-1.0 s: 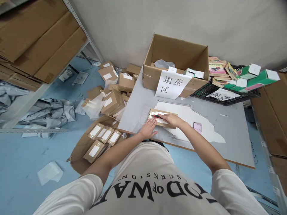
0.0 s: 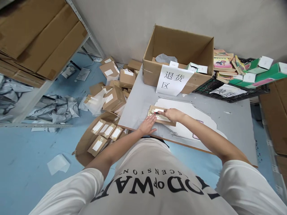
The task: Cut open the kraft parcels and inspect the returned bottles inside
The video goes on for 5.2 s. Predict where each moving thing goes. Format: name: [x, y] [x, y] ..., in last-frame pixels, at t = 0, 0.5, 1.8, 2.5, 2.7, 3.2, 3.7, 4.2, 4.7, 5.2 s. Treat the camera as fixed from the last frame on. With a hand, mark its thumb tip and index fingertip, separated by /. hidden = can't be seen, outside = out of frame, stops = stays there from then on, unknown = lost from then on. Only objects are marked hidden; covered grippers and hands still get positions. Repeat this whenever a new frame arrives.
red and black utility knife: [161, 113] [172, 116] [189, 124] [183, 128] [184, 127] [184, 127] [185, 128] [185, 132] [188, 136] [185, 121]
left hand: [157, 130]/[157, 118] [156, 128]/[157, 118] [159, 125]/[159, 115] [161, 126]/[162, 109] [161, 126]/[162, 108] [162, 124]/[163, 108] [162, 124]/[163, 108] [162, 124]/[163, 108] [162, 125]/[163, 108] [151, 103]/[152, 103]
right hand: [168, 116]/[158, 113] [179, 118]/[169, 116] [192, 129]/[191, 121] [186, 130]/[185, 123] [186, 128]/[185, 122] [186, 129]/[184, 122] [187, 129]/[184, 123] [187, 134]/[184, 127] [190, 138]/[188, 130] [184, 123]/[183, 122]

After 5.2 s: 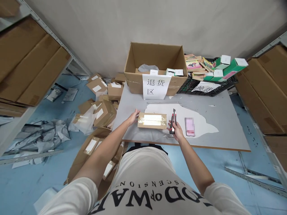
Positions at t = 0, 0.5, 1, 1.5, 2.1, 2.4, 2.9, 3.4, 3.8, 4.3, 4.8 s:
small kraft cardboard parcel: [152, 121] [152, 119] [152, 115] [152, 116] [153, 116] [153, 116] [151, 113] [152, 115] stops
red and black utility knife: [173, 121] [168, 120] [161, 102] [158, 100] [165, 119] [163, 118] [156, 104] [152, 104] [167, 101] [174, 121] [173, 122]
left hand: [138, 110]/[140, 110] [135, 108]/[140, 111] [132, 123]/[138, 120] [140, 122]/[143, 123] [139, 106]/[149, 110] [140, 108]/[149, 111] [146, 120]/[146, 117] [149, 123]/[150, 120] [152, 123]/[152, 120] [149, 125]/[148, 106] [150, 125]/[148, 108]
right hand: [173, 122]/[172, 122] [169, 120]/[169, 119] [161, 103]/[161, 102] [158, 101]/[159, 101] [165, 120]/[165, 119] [163, 118]/[163, 118] [156, 105]/[156, 103] [152, 106]/[152, 105] [166, 104]/[166, 102] [174, 123]/[172, 119] [173, 122]/[171, 121]

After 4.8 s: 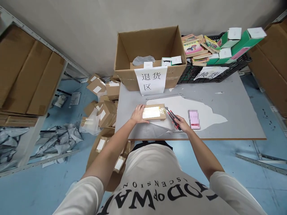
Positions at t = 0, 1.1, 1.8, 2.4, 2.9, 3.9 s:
red and black utility knife: [174, 118] [176, 123] [183, 113] [174, 114] [174, 123] [174, 123]
left hand: [149, 124]/[145, 106] [149, 121]/[145, 106] [149, 122]/[144, 106] [148, 117]/[144, 106] [149, 123]/[150, 115] [151, 130]/[150, 117]
right hand: [174, 119]/[171, 116] [177, 125]/[173, 122] [183, 119]/[184, 112] [173, 121]/[175, 115] [161, 110]/[161, 101] [152, 111]/[148, 107]

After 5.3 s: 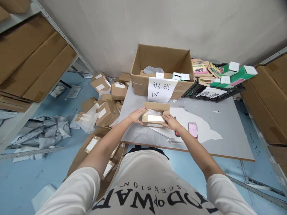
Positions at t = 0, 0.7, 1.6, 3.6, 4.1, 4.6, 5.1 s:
right hand: [163, 125]/[161, 117] [163, 125]/[162, 124] [164, 122]/[166, 117] [175, 119]/[175, 119] [160, 117]/[160, 110] [159, 121]/[160, 115] [160, 121]/[159, 115]

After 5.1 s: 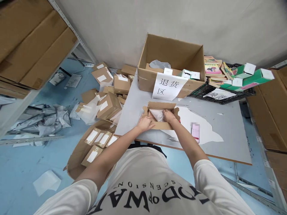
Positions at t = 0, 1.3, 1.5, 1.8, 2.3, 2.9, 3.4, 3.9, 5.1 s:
small kraft cardboard parcel: [161, 116] [160, 124] [165, 126] stops
pink illustrated booklet: [153, 116] [162, 110] [165, 109] [157, 109] [124, 98] [128, 96] [117, 82] [147, 94] [166, 114]
white foam wrapping sheet: [158, 115] [172, 116] [174, 118] [166, 121] [139, 118] [134, 116] [134, 122] [135, 128] [135, 128]
left hand: [154, 125]/[152, 124] [154, 115]/[151, 108] [159, 118]/[157, 107] [157, 118]/[158, 113] [123, 105]/[122, 96] [123, 96]/[125, 94] [112, 85]/[113, 80] [142, 97]/[144, 92] [159, 119]/[160, 114]
right hand: [164, 119]/[163, 113] [171, 116]/[170, 113] [170, 118]/[170, 113] [168, 119]/[164, 119] [137, 123]/[131, 117] [132, 125]/[129, 117] [131, 119]/[130, 114] [153, 100]/[151, 96] [167, 128]/[165, 122]

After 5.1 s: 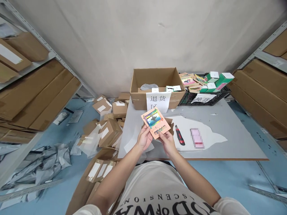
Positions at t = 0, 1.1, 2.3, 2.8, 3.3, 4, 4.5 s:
pink illustrated booklet: [156, 122] [162, 123] [161, 120] [158, 122] [163, 123] [161, 122] [158, 126]
left hand: [151, 127]/[152, 123] [159, 132]/[159, 129] [167, 132]/[163, 123] [155, 126]/[156, 124] [155, 127]/[156, 123] [164, 132]/[165, 126] [157, 127]/[158, 125]
right hand: [160, 133]/[158, 129] [167, 127]/[165, 126] [166, 131]/[164, 125] [167, 132]/[171, 121] [169, 129]/[166, 125] [165, 136]/[162, 126] [168, 131]/[168, 123]

